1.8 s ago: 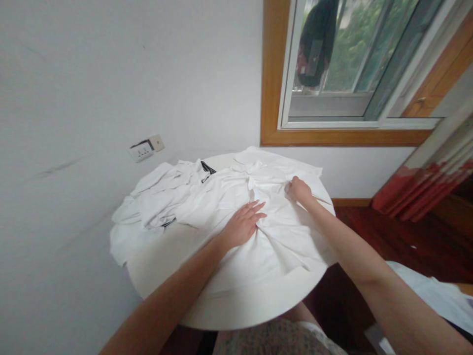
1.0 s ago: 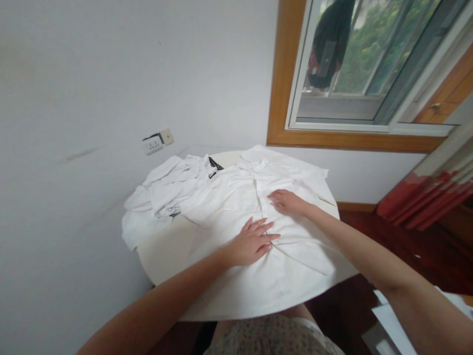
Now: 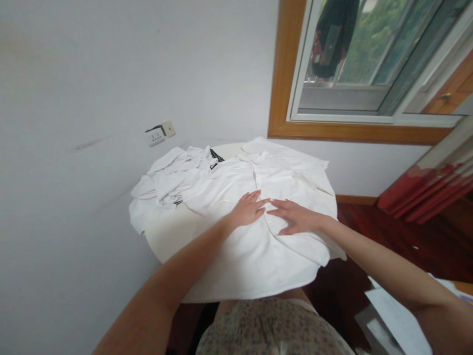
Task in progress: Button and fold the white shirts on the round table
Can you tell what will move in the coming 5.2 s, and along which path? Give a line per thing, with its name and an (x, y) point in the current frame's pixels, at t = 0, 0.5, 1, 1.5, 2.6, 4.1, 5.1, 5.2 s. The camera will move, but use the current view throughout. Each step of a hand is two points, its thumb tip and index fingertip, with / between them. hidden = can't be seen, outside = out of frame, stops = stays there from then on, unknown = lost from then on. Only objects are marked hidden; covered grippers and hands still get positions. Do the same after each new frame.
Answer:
white button-up shirt: (262, 222) (264, 223) (264, 232) (264, 228) (266, 224) (266, 225) (263, 230) (263, 230)
left hand: (264, 209)/(270, 199) (265, 210)/(269, 200) (270, 229)/(273, 213) (262, 193)/(263, 188) (255, 184)/(252, 176) (240, 179)/(242, 175) (229, 194)/(227, 195) (229, 192)/(225, 195)
right hand: (282, 235)/(269, 213) (275, 241)/(271, 242) (272, 209)/(269, 197) (272, 189)/(272, 191) (268, 186)/(271, 179) (267, 180)/(271, 173) (255, 194)/(256, 197) (269, 187)/(271, 190)

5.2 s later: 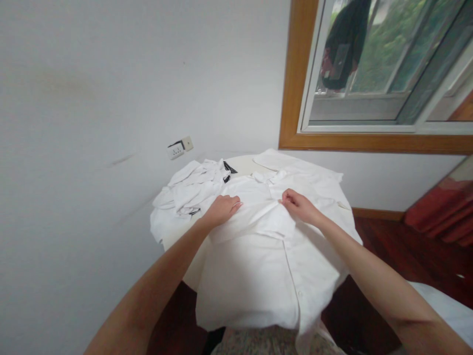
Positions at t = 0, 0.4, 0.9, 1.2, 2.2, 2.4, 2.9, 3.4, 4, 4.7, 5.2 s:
left hand: (241, 204)/(238, 206) (244, 195)/(241, 197) (239, 178)/(237, 181) (243, 183)/(238, 180) (236, 176)/(237, 174) (236, 189)/(236, 189) (243, 200)/(237, 193) (243, 192)/(235, 186) (266, 212)/(266, 200) (244, 203)/(242, 193) (243, 203)/(242, 194)
right hand: (282, 200)/(283, 203) (337, 214)/(337, 214) (338, 217)/(336, 218) (329, 222)/(328, 222) (332, 223)/(329, 225) (332, 224)/(330, 224) (337, 225)/(333, 220) (301, 237)/(301, 220) (305, 237)/(302, 219) (293, 216)/(290, 201) (254, 225)/(249, 211)

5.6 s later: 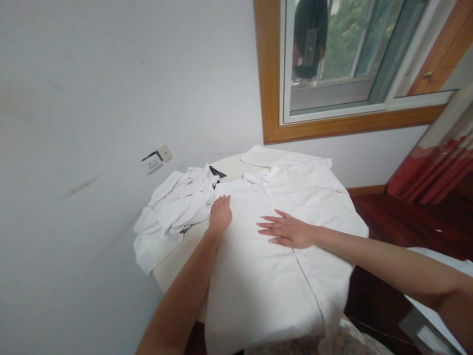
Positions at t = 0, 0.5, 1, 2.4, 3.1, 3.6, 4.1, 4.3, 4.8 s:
left hand: (229, 204)/(230, 196) (245, 209)/(245, 199) (239, 202)/(236, 192) (250, 186)/(244, 180) unknown
right hand: (274, 242)/(258, 233) (275, 244)/(259, 235) (275, 245)/(260, 235) (274, 213)/(270, 200) (271, 180)/(273, 176) (275, 180)/(274, 175) (278, 182)/(276, 182) (267, 188)/(270, 190) (267, 188)/(269, 190)

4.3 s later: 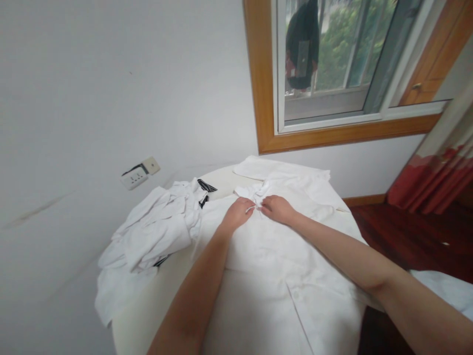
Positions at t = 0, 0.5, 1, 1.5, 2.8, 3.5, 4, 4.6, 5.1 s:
right hand: (260, 207)/(265, 208) (261, 206)/(263, 207) (260, 206)/(260, 206) (261, 205)/(257, 204) (303, 180)/(301, 175) (323, 176)/(326, 182) (277, 190)/(278, 192) (314, 185)/(314, 186) (326, 193)/(327, 193)

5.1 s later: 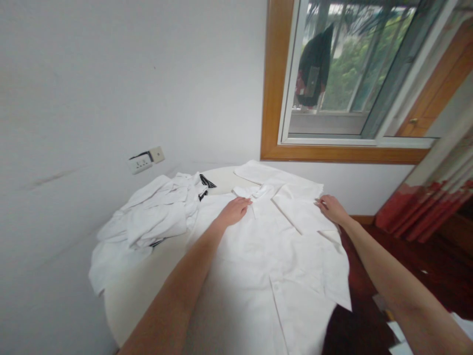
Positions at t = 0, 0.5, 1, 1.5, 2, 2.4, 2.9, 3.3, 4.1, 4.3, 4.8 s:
white button-up shirt: (265, 268) (262, 272) (259, 276) (258, 273) (264, 275) (265, 273) (264, 274) (263, 274) (261, 279) (261, 278) (262, 270)
left hand: (246, 208)/(253, 204) (230, 223)/(233, 213) (228, 229)/(229, 220) (239, 229)/(244, 216) (248, 244)/(254, 242) (227, 230)/(235, 233) (256, 252)/(258, 232) (232, 244)/(233, 242) (189, 261)/(214, 246) (198, 241)/(218, 239) (231, 277)/(245, 264)
right hand: (317, 204)/(318, 204) (322, 199)/(323, 201) (260, 203)/(260, 199) (276, 194)/(271, 192) (288, 189)/(286, 189) (297, 189)/(294, 188) (297, 201)/(300, 195) (302, 205)/(302, 204) (307, 203)/(307, 204) stops

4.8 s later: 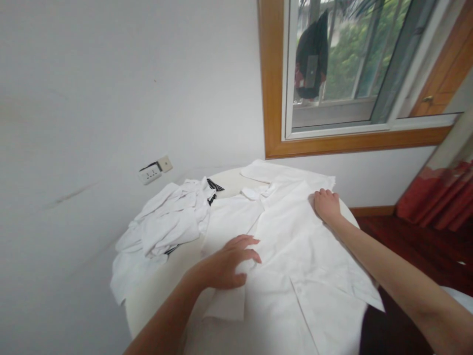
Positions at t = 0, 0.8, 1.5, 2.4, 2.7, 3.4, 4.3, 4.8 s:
left hand: (248, 280)/(261, 266) (237, 239)/(242, 226) (251, 250)/(259, 236) (263, 258)/(266, 237) (257, 267)/(261, 243) (272, 243)/(271, 227) (253, 203)/(246, 195) (239, 201)/(237, 195)
right hand: (318, 197)/(318, 199) (317, 198)/(318, 199) (317, 197)/(313, 195) (284, 227)/(276, 214) (300, 212)/(297, 202) (274, 219)/(269, 208) (277, 208)/(277, 199) (283, 190)/(282, 186)

